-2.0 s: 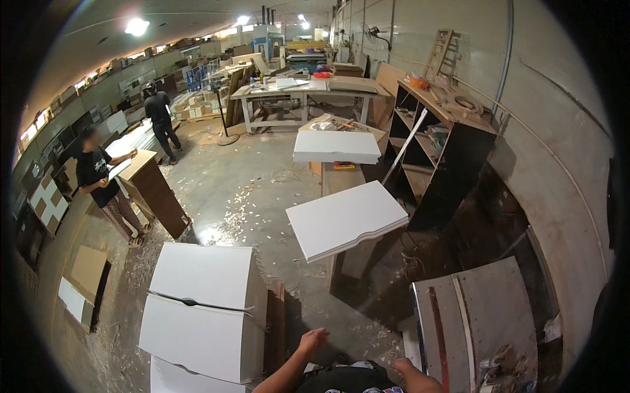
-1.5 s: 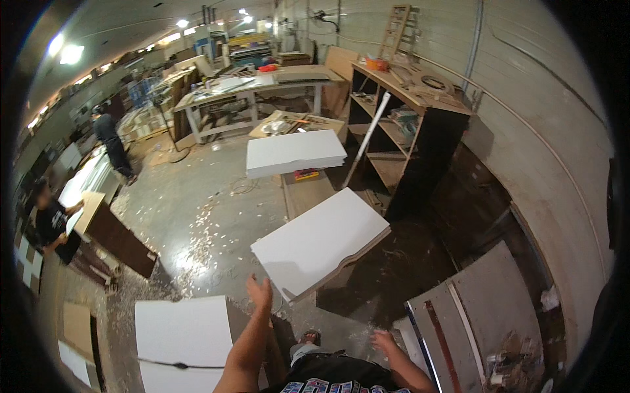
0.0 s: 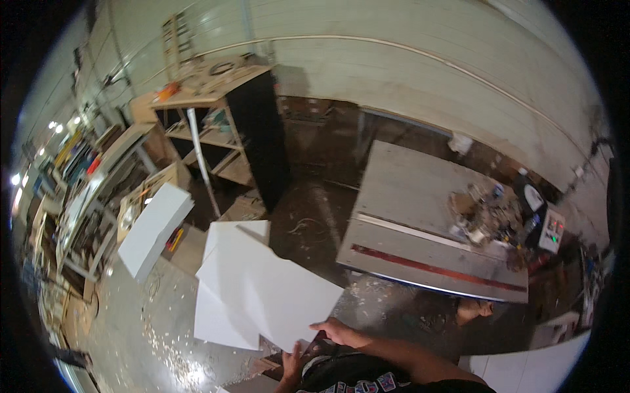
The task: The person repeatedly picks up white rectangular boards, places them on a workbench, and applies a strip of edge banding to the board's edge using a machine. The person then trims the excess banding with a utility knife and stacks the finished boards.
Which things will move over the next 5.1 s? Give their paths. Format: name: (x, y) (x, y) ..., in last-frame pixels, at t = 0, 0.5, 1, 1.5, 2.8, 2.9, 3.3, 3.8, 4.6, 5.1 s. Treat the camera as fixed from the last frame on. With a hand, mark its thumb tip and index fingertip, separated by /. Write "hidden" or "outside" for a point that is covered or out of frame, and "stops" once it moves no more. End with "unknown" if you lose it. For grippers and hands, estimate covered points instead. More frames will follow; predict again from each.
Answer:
white notched board: (273, 287) (348, 283) (404, 252) (411, 247) (391, 230) stops
yellow and black utility knife: hidden (508, 240) (508, 240) (508, 240) (508, 240) (508, 240) (508, 240) (472, 250) (467, 241) (468, 240)
left hand: (298, 344)/(299, 343) (304, 302)/(313, 300) (384, 261)/(382, 255) (405, 278)/(400, 283) (464, 289)/(459, 287) (469, 291)/(464, 287) (476, 281)/(472, 279) (466, 274)/(465, 257) (457, 271)/(459, 250) (459, 273)/(461, 251)
right hand: (312, 326)/(309, 323) (402, 304)/(393, 301) (438, 292)/(432, 288) (434, 300)/(428, 301) (507, 250)/(507, 239) (507, 248)/(507, 238) (509, 252)/(510, 242) (470, 263)/(470, 252) (463, 251)/(465, 245) (465, 249)/(467, 244)

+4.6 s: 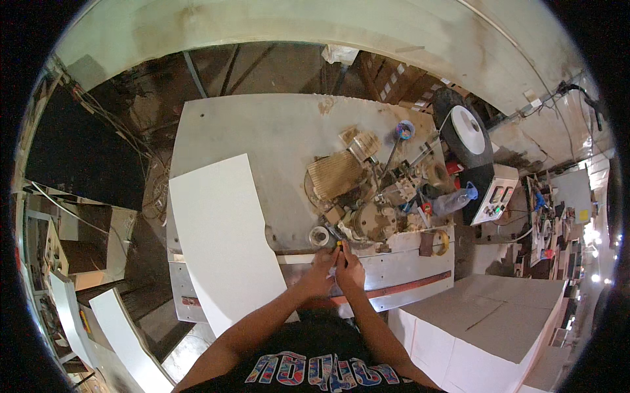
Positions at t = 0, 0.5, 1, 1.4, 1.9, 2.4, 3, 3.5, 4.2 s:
yellow and black utility knife: (340, 249) (341, 249) (339, 249) (343, 250) (363, 273) (403, 259) (388, 260) (392, 269) (396, 258)
left hand: (335, 279)/(335, 248) (339, 279)/(338, 248) (339, 279)/(337, 247) (335, 278)/(337, 249) (335, 289)/(339, 267) (343, 295)/(345, 276) stops
right hand: (339, 255)/(343, 241) (341, 255)/(346, 240) (338, 254)/(345, 241) (341, 253)/(350, 240) (362, 276)/(366, 267) (405, 246)/(397, 246) (387, 247)/(381, 248) (393, 256)/(386, 257) (396, 247)/(390, 248)

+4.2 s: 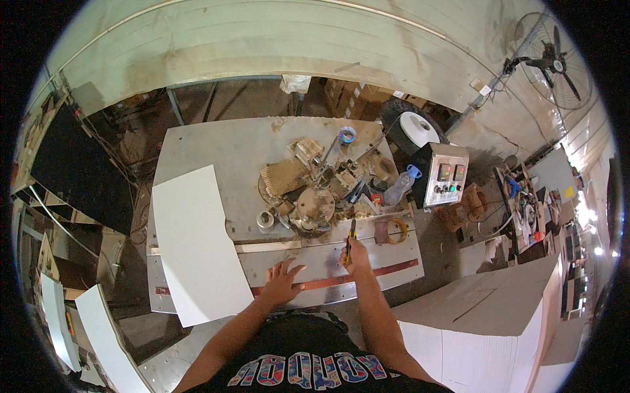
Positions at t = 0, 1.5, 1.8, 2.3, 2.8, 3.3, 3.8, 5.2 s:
yellow and black utility knife: (349, 246) (302, 278) (302, 275) (322, 282) stops
left hand: (303, 288)/(303, 267) (284, 261)/(282, 265) (283, 257)/(280, 261) (253, 233)/(260, 229) (248, 231)/(259, 227) (247, 234)/(260, 230) stops
right hand: (351, 237)/(346, 240) (303, 287)/(306, 270) (306, 286)/(308, 270) (323, 293)/(328, 278) stops

